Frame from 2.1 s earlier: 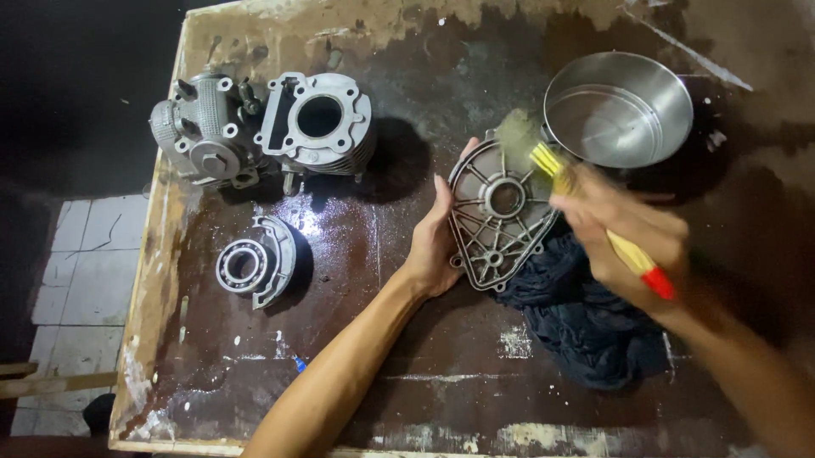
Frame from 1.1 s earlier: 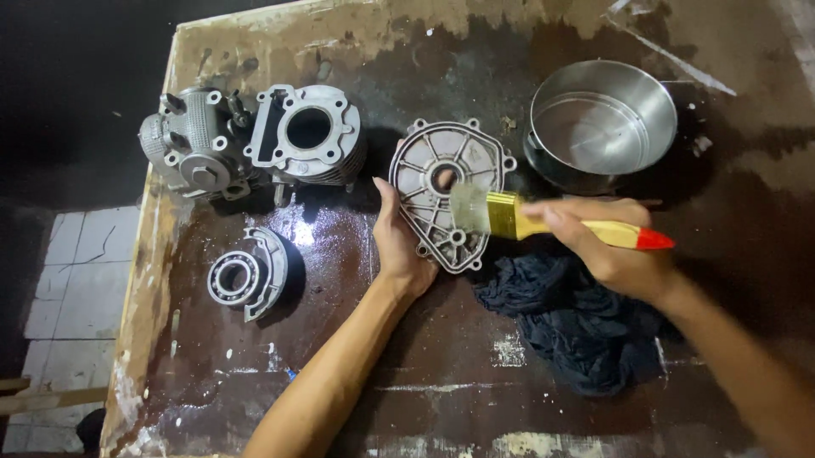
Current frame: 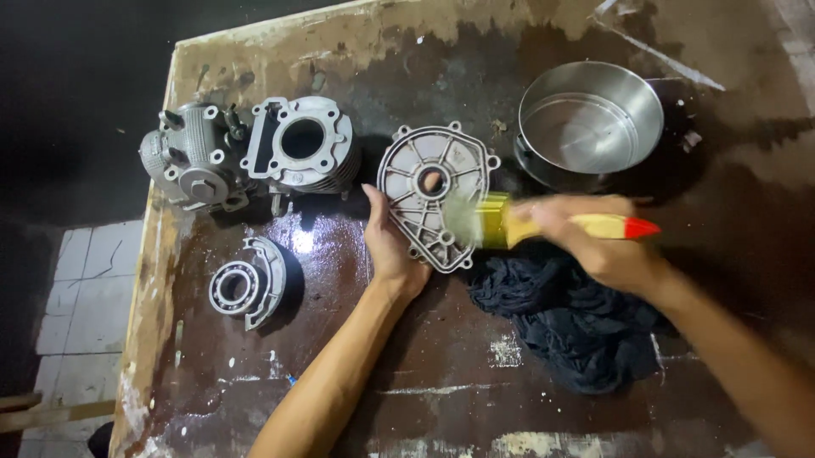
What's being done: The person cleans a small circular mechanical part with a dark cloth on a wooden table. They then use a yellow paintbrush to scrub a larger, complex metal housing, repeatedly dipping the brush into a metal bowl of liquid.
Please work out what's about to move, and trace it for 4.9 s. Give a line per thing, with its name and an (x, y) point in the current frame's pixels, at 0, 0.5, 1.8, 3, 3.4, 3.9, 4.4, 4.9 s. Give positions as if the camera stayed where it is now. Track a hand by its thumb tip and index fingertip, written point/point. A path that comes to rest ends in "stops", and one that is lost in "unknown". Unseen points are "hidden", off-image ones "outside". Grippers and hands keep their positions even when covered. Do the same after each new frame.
ribbed metal housing cover: (436, 196) (442, 192) (444, 198) (458, 201) (466, 195) (457, 203) stops
yellow paintbrush with red tip: (550, 225) (573, 199) (555, 218) (550, 237) (552, 222) (559, 229) (552, 237) (561, 219)
left hand: (366, 181)/(422, 161) (371, 183)/(425, 164) (376, 183)/(431, 164) (388, 180)/(441, 161) (393, 179)/(440, 161) (387, 184)/(437, 163) (387, 182)/(446, 168) (389, 188)/(448, 171)
right hand: (547, 218)/(521, 214) (567, 187)/(549, 171) (553, 209)/(532, 214) (542, 227)/(524, 221) (549, 215)/(534, 209) (550, 223)/(532, 215) (543, 241)/(523, 237) (553, 217)/(533, 212)

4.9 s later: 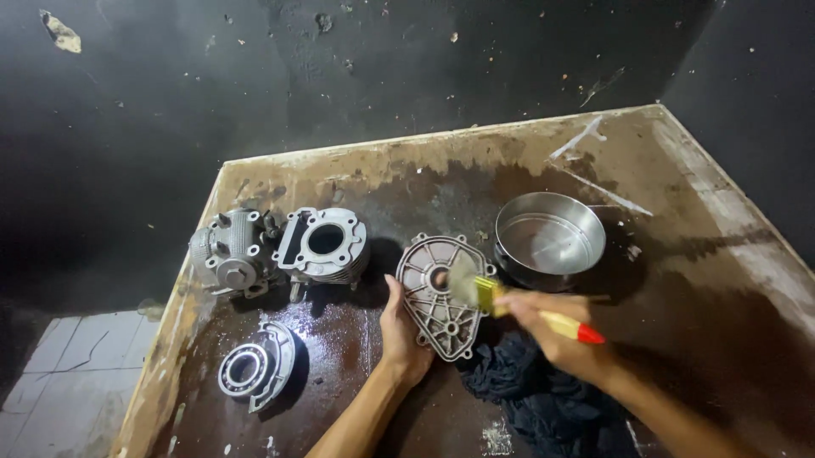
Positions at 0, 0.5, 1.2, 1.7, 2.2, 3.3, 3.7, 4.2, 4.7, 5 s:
yellow paintbrush with red tip: (525, 309) (530, 304) (531, 305) (534, 301) (519, 310) (532, 294) (533, 292) (532, 296) (527, 294) (524, 295)
right hand: (518, 307)/(503, 302) (525, 300)/(511, 292) (525, 300)/(510, 297) (536, 289)/(521, 293) (520, 302)/(500, 308) (546, 275)/(523, 278) (546, 275)/(522, 270) (541, 279)/(515, 285) (538, 282)/(517, 293) (531, 286)/(522, 292)

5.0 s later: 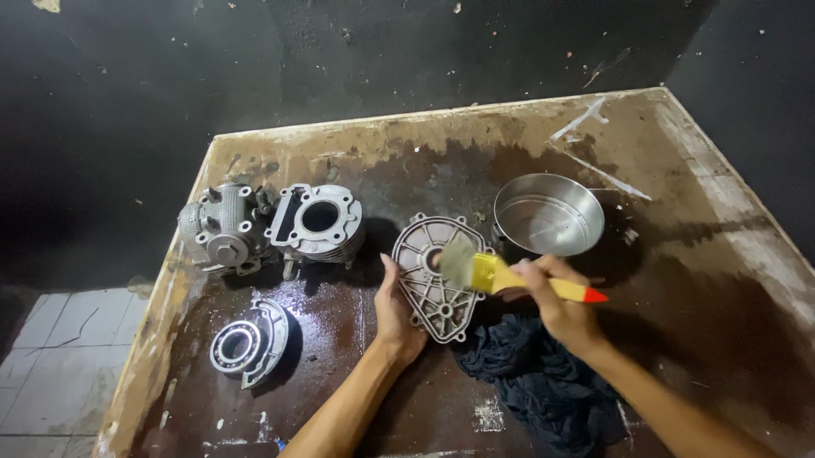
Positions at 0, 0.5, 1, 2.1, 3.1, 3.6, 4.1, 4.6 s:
yellow paintbrush with red tip: (522, 279) (532, 266) (526, 270) (514, 278) (525, 263) (518, 268) (502, 288) (515, 277)
right hand: (529, 269)/(519, 276) (542, 260)/(530, 267) (528, 270)/(523, 263) (513, 281)/(511, 275) (522, 270)/(522, 262) (520, 273)/(517, 268) (499, 287)/(502, 285) (517, 278)/(514, 274)

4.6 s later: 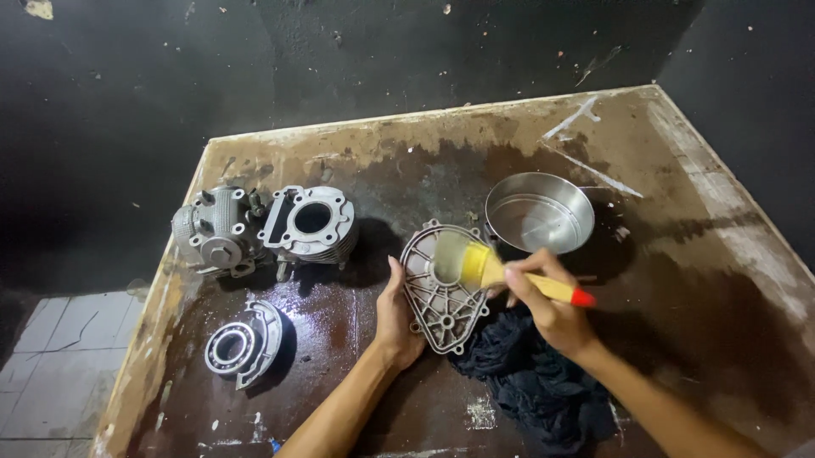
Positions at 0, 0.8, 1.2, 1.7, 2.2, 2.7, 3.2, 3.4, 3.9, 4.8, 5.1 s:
ribbed metal housing cover: (444, 285) (426, 273) (430, 272) stops
yellow paintbrush with red tip: (512, 276) (508, 295) (524, 270) (513, 280) (502, 295) (520, 271) (527, 271) (518, 286) (511, 289) (514, 285) (518, 279)
left hand: (390, 256)/(439, 252) (371, 254)/(417, 241) (375, 255)/(422, 243) stops
right hand: (514, 276)/(512, 273) (509, 291)/(507, 295) (525, 269)/(523, 270) (519, 276)/(513, 278) (504, 293)/(503, 299) (526, 268)/(521, 270) (530, 267)/(527, 271) (521, 279)/(518, 285) (515, 280)/(514, 292) (518, 278)/(518, 288) (521, 272)/(521, 280)

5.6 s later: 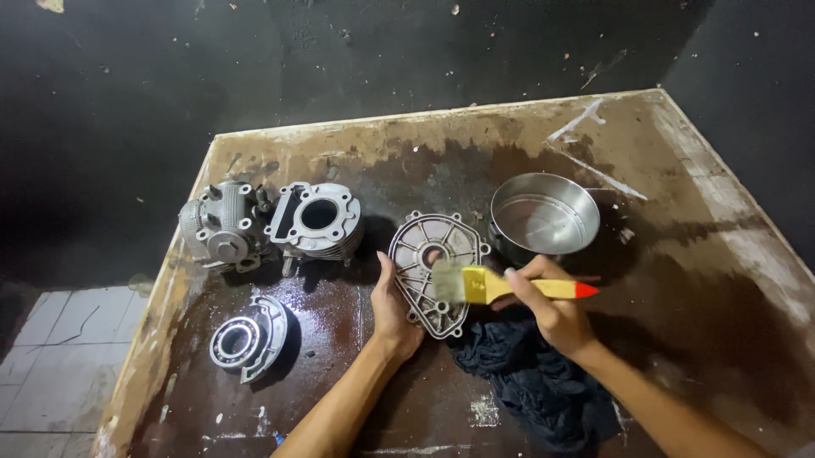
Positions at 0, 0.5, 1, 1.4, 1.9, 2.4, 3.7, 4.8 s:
ribbed metal housing cover: (434, 272) (437, 273) (435, 271) (439, 270) (434, 272) (462, 287) (496, 255) (440, 269)
yellow paintbrush with red tip: (513, 286) (522, 275) (521, 272) (523, 274) (564, 274) (544, 342) (656, 257) (521, 280)
dark cloth: (537, 377) (537, 377) (537, 377) (537, 377) (537, 377) (535, 388) (736, 339) (736, 339)
left hand: (380, 249)/(430, 241) (381, 251)/(433, 242) (381, 251)/(432, 242) (383, 250)/(434, 243) (380, 252)/(427, 241) (409, 261)/(454, 253) (428, 225)/(486, 218) (384, 245)/(434, 240)
right hand: (517, 279)/(514, 288) (527, 265)/(528, 276) (526, 265)/(525, 274) (527, 266)/(525, 275) (566, 250)/(551, 268) (513, 368)/(526, 316) (712, 225)/(641, 222) (529, 261)/(528, 273)

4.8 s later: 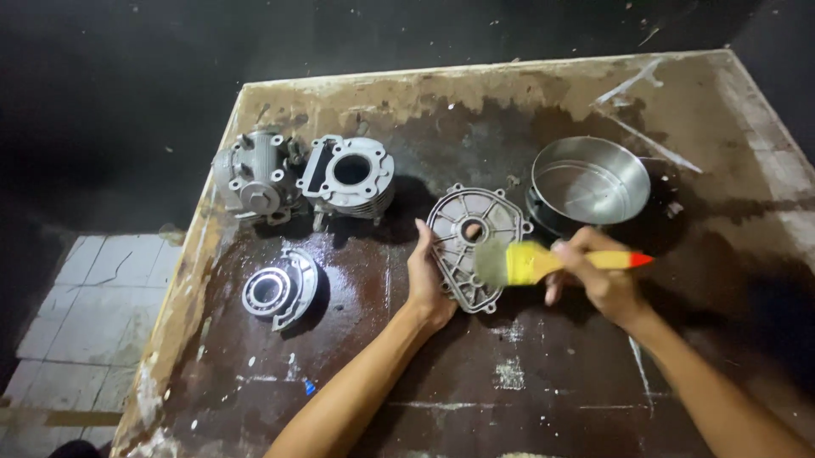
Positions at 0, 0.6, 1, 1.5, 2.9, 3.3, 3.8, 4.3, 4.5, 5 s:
ribbed metal housing cover: (475, 246) (474, 255) (478, 258) (475, 254) (490, 265) (494, 272) (494, 267) (491, 262) (487, 260) (473, 253)
yellow paintbrush with red tip: (560, 262) (567, 259) (579, 249) (563, 257) (545, 279) (568, 249) (546, 261) (529, 285) (531, 291) (555, 273)
left hand: (419, 217)/(470, 215) (418, 226)/(471, 221) (423, 227)/(474, 224) (420, 227)/(471, 224) (434, 229)/(488, 238) (444, 228)/(491, 227) (440, 228)/(490, 233) (434, 228)/(489, 245) (427, 223)/(480, 226) (417, 224)/(469, 219)
right hand: (571, 242)/(569, 255) (579, 242)/(578, 255) (583, 235)/(573, 247) (578, 238)/(574, 253) (561, 261)/(556, 269) (567, 245)/(558, 250) (552, 257)/(543, 259) (539, 276)/(532, 284) (541, 276)/(535, 283) (564, 252)/(560, 265)

